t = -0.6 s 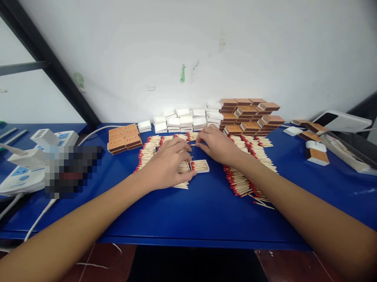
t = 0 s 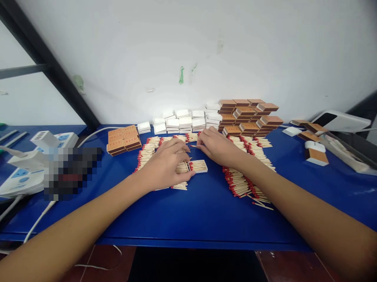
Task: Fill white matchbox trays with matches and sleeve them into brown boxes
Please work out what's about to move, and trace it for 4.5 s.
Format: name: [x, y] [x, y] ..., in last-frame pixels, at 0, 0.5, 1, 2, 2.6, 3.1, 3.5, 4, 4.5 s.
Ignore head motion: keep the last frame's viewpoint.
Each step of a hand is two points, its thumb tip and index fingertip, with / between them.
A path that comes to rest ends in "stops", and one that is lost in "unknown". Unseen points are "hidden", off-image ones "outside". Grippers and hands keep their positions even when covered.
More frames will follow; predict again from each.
red-tipped match: [194, 146] [196, 146] [196, 162] hidden hidden hidden hidden hidden hidden
red-tipped match: hidden hidden hidden hidden [203, 143] [203, 144] [197, 162] hidden hidden
right hand: [198, 144]/[199, 148] [197, 144]/[199, 148] [199, 159]/[203, 164] [207, 141]/[208, 145] [207, 144]/[209, 147] [206, 142]/[210, 147] [200, 161]/[206, 165] [200, 146]/[204, 149] [198, 143]/[202, 150]

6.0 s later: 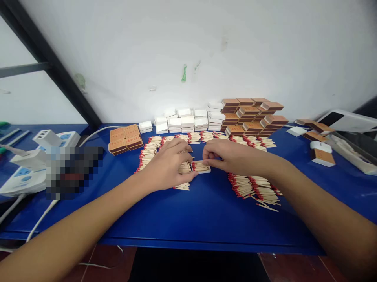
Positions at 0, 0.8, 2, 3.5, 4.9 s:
red-tipped match: hidden [207, 142] [202, 145] [199, 162] hidden
right hand: [203, 161]/[208, 164] [212, 141]/[212, 145] [208, 142]/[208, 146] [202, 162]/[205, 166] [202, 143]/[204, 148]

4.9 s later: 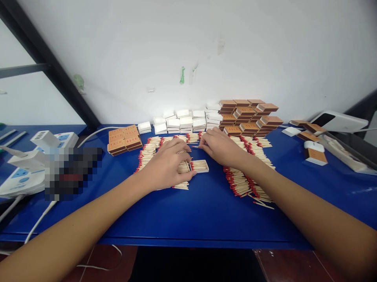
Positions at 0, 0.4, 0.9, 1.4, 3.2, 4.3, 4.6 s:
white matchbox tray: [199, 166] [199, 166] [199, 166] [199, 166] [199, 167] [190, 145] [191, 146]
red-tipped match: [196, 147] [198, 161] [199, 163] hidden hidden hidden hidden
left hand: [195, 171]/[191, 165] [196, 172]/[191, 166] [196, 171]/[190, 167] [195, 171]/[191, 166] [194, 173]/[191, 166] [186, 151]/[182, 145] [187, 153]/[184, 145]
right hand: [200, 144]/[202, 148] [202, 160]/[208, 164] [202, 162]/[207, 164] [199, 161]/[203, 164] unknown

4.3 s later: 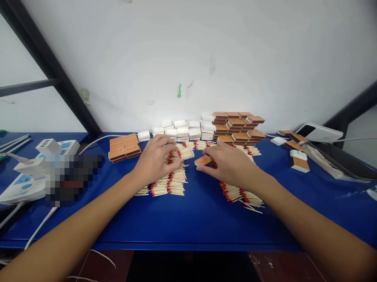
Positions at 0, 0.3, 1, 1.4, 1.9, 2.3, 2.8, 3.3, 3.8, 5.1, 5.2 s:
brown matchbox sleeve: [204, 161] [203, 166] [203, 154] [202, 153] [188, 152] [190, 152] [166, 135] [145, 141] stops
left hand: [183, 159]/[179, 153] [183, 160]/[181, 153] [184, 161]/[182, 155] [185, 161]/[184, 153] [187, 159]/[183, 148] [187, 160]/[183, 146] [160, 141]/[158, 135] [142, 141]/[139, 139] [149, 140]/[142, 136] [142, 135]/[140, 137] [143, 131]/[140, 134]
right hand: [199, 166]/[206, 161] [202, 173]/[200, 163] [199, 162]/[202, 154] [197, 161]/[196, 151] [192, 154]/[183, 145] [190, 160]/[182, 146] [197, 151]/[190, 135] [201, 147]/[195, 139] [199, 150]/[194, 147] [210, 142]/[209, 146] [211, 141]/[210, 145]

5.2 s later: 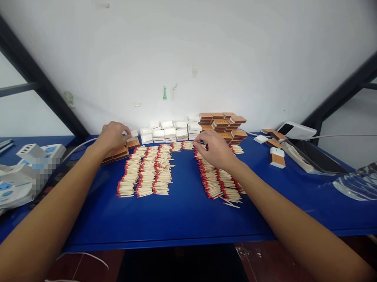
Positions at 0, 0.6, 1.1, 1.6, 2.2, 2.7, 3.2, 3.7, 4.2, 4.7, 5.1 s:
white matchbox tray: [127, 133] [187, 170] [187, 173] [186, 174] [186, 175] [186, 176] [185, 177] [187, 179] stops
red-tipped match: hidden hidden hidden [232, 204] [226, 202] [220, 202] [222, 203] [218, 192] [206, 180] hidden hidden
red-tipped match: hidden hidden hidden hidden hidden hidden hidden hidden hidden [216, 200] [209, 189]
left hand: [131, 134]/[129, 137] [186, 176]/[190, 168] [183, 177]/[184, 167] [183, 178]/[184, 166] [182, 177]/[186, 169] [182, 177]/[186, 170] [182, 178]/[187, 171] [183, 181]/[188, 170] stops
right hand: [195, 143]/[194, 147] [201, 140]/[201, 144] [219, 183]/[220, 182] [236, 209]/[245, 216] [232, 204]/[238, 209] [226, 204]/[228, 207] [228, 206]/[232, 209] [218, 190]/[223, 197] [209, 179]/[212, 185] [219, 198]/[219, 201] [212, 188]/[214, 194]

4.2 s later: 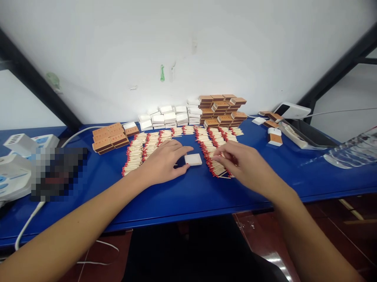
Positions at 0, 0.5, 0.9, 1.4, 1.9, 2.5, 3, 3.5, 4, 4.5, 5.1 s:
red-tipped match: hidden [221, 177] [214, 168] [194, 162] hidden hidden hidden hidden hidden hidden hidden
red-tipped match: hidden hidden hidden hidden hidden [234, 179] [198, 164] hidden hidden hidden hidden
red-tipped match: hidden hidden hidden hidden hidden hidden hidden [230, 179] [212, 168] [195, 165] hidden
right hand: [214, 158]/[217, 164] [224, 175]/[223, 178] [217, 166]/[219, 172] [210, 157]/[211, 161] [226, 177]/[229, 182] [238, 179]/[242, 185] [210, 163]/[213, 168] [233, 180]/[239, 186] [214, 165]/[217, 171] [201, 160]/[203, 165] [242, 179]/[241, 178]

